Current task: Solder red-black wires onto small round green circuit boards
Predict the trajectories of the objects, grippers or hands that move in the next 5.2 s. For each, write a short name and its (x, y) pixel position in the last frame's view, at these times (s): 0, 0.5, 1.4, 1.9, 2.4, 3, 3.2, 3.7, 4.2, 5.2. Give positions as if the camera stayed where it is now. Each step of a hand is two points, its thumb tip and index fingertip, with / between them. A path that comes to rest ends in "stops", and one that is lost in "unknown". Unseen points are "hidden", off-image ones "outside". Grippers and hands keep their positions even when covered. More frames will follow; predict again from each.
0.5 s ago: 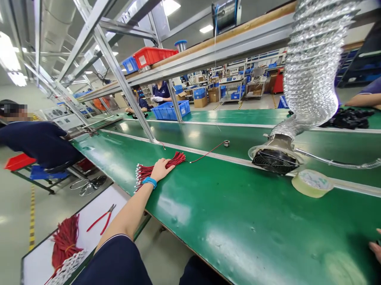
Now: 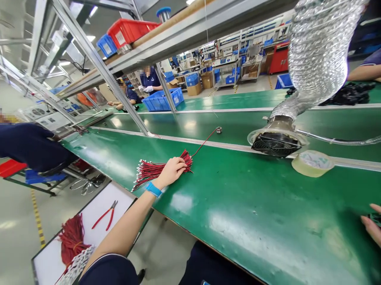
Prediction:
grey soldering iron: hidden hidden (323, 263) (317, 257) (315, 255) (314, 255) (321, 257) outside outside outside
round green circuit board: hidden hidden (299, 237) (297, 237) (294, 234) (287, 233) stops
red-black wire with white connector: hidden (183, 149) (234, 206) (234, 205) (234, 210) (235, 211) (237, 208) (240, 208) (242, 208) (243, 206)
left hand: (184, 167)/(186, 167) (184, 150)/(186, 152) (282, 223)/(287, 224) (278, 224)/(281, 223) (281, 226)/(283, 229) (282, 229)/(281, 233) (284, 231)/(283, 235) stops

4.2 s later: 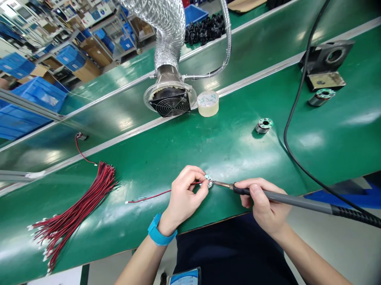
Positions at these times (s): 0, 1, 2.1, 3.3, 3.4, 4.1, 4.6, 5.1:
grey soldering iron: (275, 197) (274, 196) (249, 188) (231, 202) (230, 203) (230, 201) (232, 201) (228, 207)
round green circuit board: (208, 181) (208, 181) (208, 186) (192, 198) (191, 199) (194, 195) stops
red-black wire with white connector: (167, 192) (168, 189) (162, 200) (134, 222) (133, 223) (136, 220) stops
left hand: (207, 181)/(207, 185) (207, 180)/(206, 185) (212, 187)/(212, 173) (203, 208)/(200, 217) (203, 209)/(199, 219) (205, 213)/(203, 220) (206, 212)/(201, 220) (206, 216)/(198, 224)
right hand: (249, 184)/(236, 187) (247, 183)/(234, 185) (226, 178)/(226, 164) (208, 197)/(198, 184) (208, 198)/(197, 188) (208, 196)/(201, 184) (209, 200)/(202, 186) (211, 207)/(195, 199)

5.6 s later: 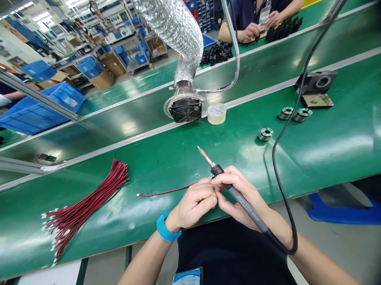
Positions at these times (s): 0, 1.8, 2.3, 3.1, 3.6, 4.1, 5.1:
grey soldering iron: (237, 195) hidden hidden (239, 179) (235, 182) (281, 196) (277, 193)
round green circuit board: (212, 180) (138, 125) stops
round green circuit board: (266, 135) hidden hidden (226, 175) (221, 177) stops
red-black wire with white connector: (175, 189) (117, 127) stops
red-black wire with white connector: hidden hidden hidden (166, 183) (178, 187) (180, 182) (181, 179)
left hand: (219, 200)/(210, 211) (152, 149)/(153, 145) (122, 185)/(123, 188) (201, 176)/(203, 177) (217, 173)/(216, 178) stops

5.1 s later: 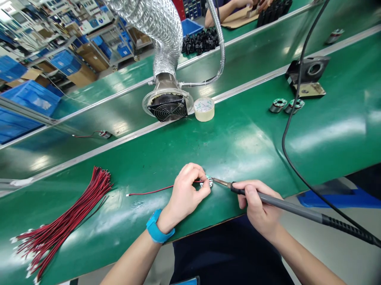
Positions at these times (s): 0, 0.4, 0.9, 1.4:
grey soldering iron: (269, 200) (271, 199) (267, 201) (294, 107)
right hand: (245, 185)/(233, 187) (248, 184)/(235, 186) (244, 183)/(232, 181) (274, 107)/(272, 97)

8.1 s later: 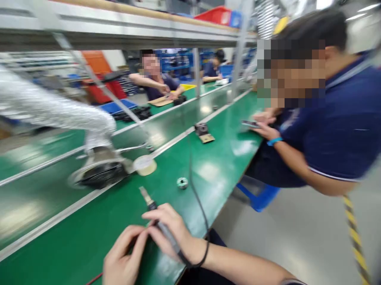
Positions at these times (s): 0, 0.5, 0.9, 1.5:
grey soldering iron: (164, 230) (165, 230) (159, 235) (194, 228)
red-black wire with white connector: (98, 277) outside outside (90, 284)
left hand: (149, 233)/(147, 235) (137, 233)/(139, 242) (141, 234)/(143, 239) (148, 239)/(147, 245)
right hand: (148, 232)/(142, 218) (151, 232)/(145, 220) (144, 244)/(141, 220) (181, 222)/(173, 232)

